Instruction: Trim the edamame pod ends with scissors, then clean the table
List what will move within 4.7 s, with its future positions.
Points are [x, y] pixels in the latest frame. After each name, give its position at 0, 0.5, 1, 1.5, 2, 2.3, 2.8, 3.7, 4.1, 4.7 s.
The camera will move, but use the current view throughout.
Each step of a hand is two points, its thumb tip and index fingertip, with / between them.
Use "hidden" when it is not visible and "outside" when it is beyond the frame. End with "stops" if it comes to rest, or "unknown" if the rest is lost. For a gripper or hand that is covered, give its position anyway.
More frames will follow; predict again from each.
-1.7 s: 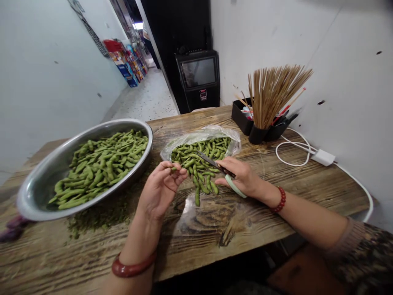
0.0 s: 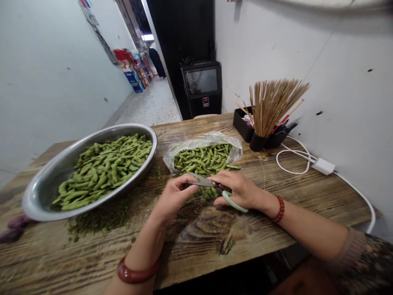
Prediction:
scissors with pale green handles: [217, 186] [218, 185] [218, 186] [220, 178] [218, 182] [217, 184] [218, 184] [221, 174] stops
handful of green edamame pods: [192, 184] [190, 184] [192, 184] [184, 177] [182, 184] [187, 189] [195, 192] [170, 186] [181, 180] [192, 185]
left hand: [200, 186]/[201, 185] [201, 186]/[205, 186] [201, 189]/[201, 186] [191, 178]/[189, 178] [188, 175]/[189, 172] [196, 180]/[197, 179] [203, 182]/[205, 189] [178, 175]/[177, 175] [188, 176]/[188, 179] [199, 188]/[199, 187]
right hand: [215, 206]/[207, 180] [216, 202]/[209, 182] [216, 201]/[209, 183] [217, 194]/[212, 176] [216, 198]/[210, 179] [216, 198]/[209, 179] [216, 197]/[209, 179] [218, 188]/[214, 171] [221, 183]/[217, 167] [219, 184]/[215, 168]

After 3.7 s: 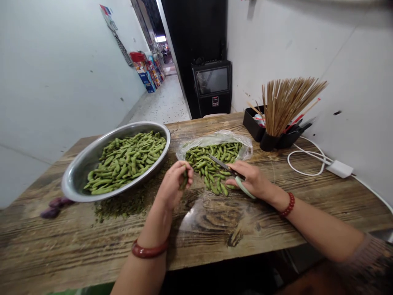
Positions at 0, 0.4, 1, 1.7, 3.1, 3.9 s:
handful of green edamame pods: [184, 179] [193, 174] [202, 180] [199, 176] [200, 174] [199, 181]
left hand: [190, 169]/[190, 169] [200, 171]/[199, 174] [209, 183]/[209, 182] [212, 173]/[211, 171] [211, 172]/[208, 170] [211, 172]/[206, 171]
right hand: [228, 183]/[224, 167] [230, 179]/[227, 163] [229, 179]/[226, 165] [226, 190]/[221, 169] [227, 181]/[225, 164] [225, 193]/[220, 169]

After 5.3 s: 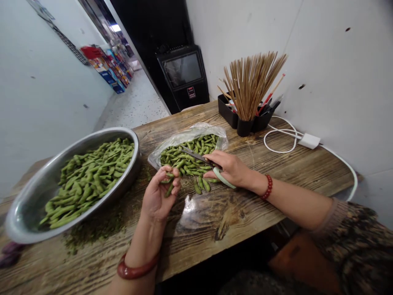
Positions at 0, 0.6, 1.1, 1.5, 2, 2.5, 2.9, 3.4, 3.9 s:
scissors with pale green handles: [209, 162] [208, 165] [207, 168] [204, 176] [205, 175] [206, 172] [205, 175] [205, 176] [212, 160]
handful of green edamame pods: [170, 183] [188, 186] [171, 182] [174, 185] [173, 184] [171, 185] [170, 183] [171, 184] [170, 187]
left hand: [170, 173]/[171, 171] [197, 187]/[194, 187] [187, 178]/[183, 176] [190, 178]/[191, 177] [189, 178]/[187, 176] [181, 175]/[177, 175] [185, 177]/[185, 173] [187, 177]/[185, 175] [174, 171]/[175, 178]
right hand: [205, 178]/[201, 160] [205, 179]/[200, 162] [205, 185]/[199, 165] [205, 196]/[196, 172] [204, 189]/[198, 172] [204, 191]/[197, 168] [204, 191]/[196, 172] [204, 191]/[197, 174] [207, 172]/[204, 156]

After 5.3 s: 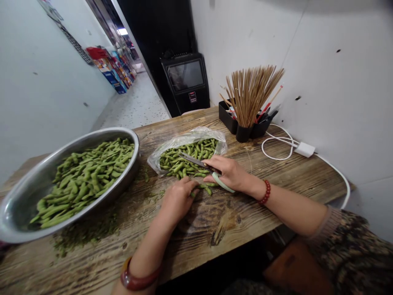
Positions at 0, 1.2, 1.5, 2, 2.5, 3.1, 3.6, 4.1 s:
scissors with pale green handles: [208, 168] [204, 178] [204, 178] [206, 172] [205, 176] [205, 177] [210, 167] [208, 166]
handful of green edamame pods: [192, 193] [175, 184] [175, 186] [173, 186] [174, 187] [173, 186] [161, 185] hidden
left hand: [196, 190]/[200, 189] [190, 178]/[189, 177] [190, 179]/[189, 180] [182, 175]/[178, 176] [183, 176]/[179, 176] [183, 177]/[178, 177] [164, 171]/[164, 174] [100, 156]/[89, 145]
right hand: [205, 182]/[201, 165] [203, 197]/[195, 173] [202, 193]/[195, 175] [203, 191]/[197, 168] [203, 196]/[195, 172] [203, 192]/[197, 176] [205, 180]/[202, 164] [206, 180]/[202, 167]

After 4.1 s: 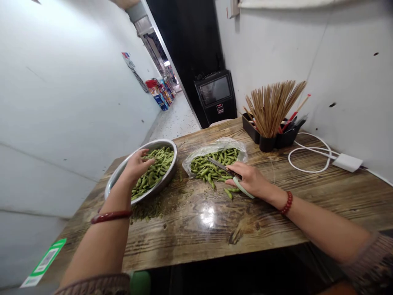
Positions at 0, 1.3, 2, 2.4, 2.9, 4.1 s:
scissors with pale green handles: [230, 171] [232, 168] [237, 163] [239, 161] [244, 155] [248, 151]
small heap of edamame pods: hidden hidden hidden [216, 168] [236, 171] [231, 190]
right hand: [227, 183]/[225, 171] [228, 177]/[227, 166] [230, 169]/[229, 159] [231, 164]/[231, 156] [236, 158]/[234, 150] [239, 153]/[238, 147]

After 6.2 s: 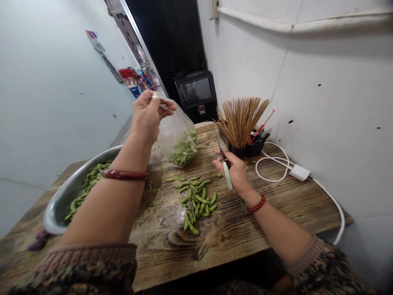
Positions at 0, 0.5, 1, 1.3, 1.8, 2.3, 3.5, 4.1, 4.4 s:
scissors with pale green handles: [223, 159] [228, 157] [216, 166] [213, 169] [206, 178] [201, 186] [200, 189] [203, 185] [202, 186]
clear plastic bag of edamame: [179, 139] [195, 149] stops
few green edamame pods: [219, 175] [219, 175] [193, 181] [179, 184] [180, 184] [175, 184] [176, 188] [172, 182] [173, 182]
left hand: [163, 98]/[165, 103] [197, 162]/[196, 154] [217, 181]/[223, 177] [187, 187]/[189, 179] [184, 183]/[187, 179] [185, 184]/[183, 182] [190, 187]/[190, 185] [180, 183]/[178, 181] [178, 182]/[176, 180]
right hand: [214, 163]/[215, 153] [218, 159]/[218, 149] [209, 171]/[210, 158] [208, 175]/[208, 162] [200, 189]/[199, 175] [198, 198]/[193, 180] [197, 201]/[192, 186] [197, 197]/[195, 181] [197, 200]/[194, 180]

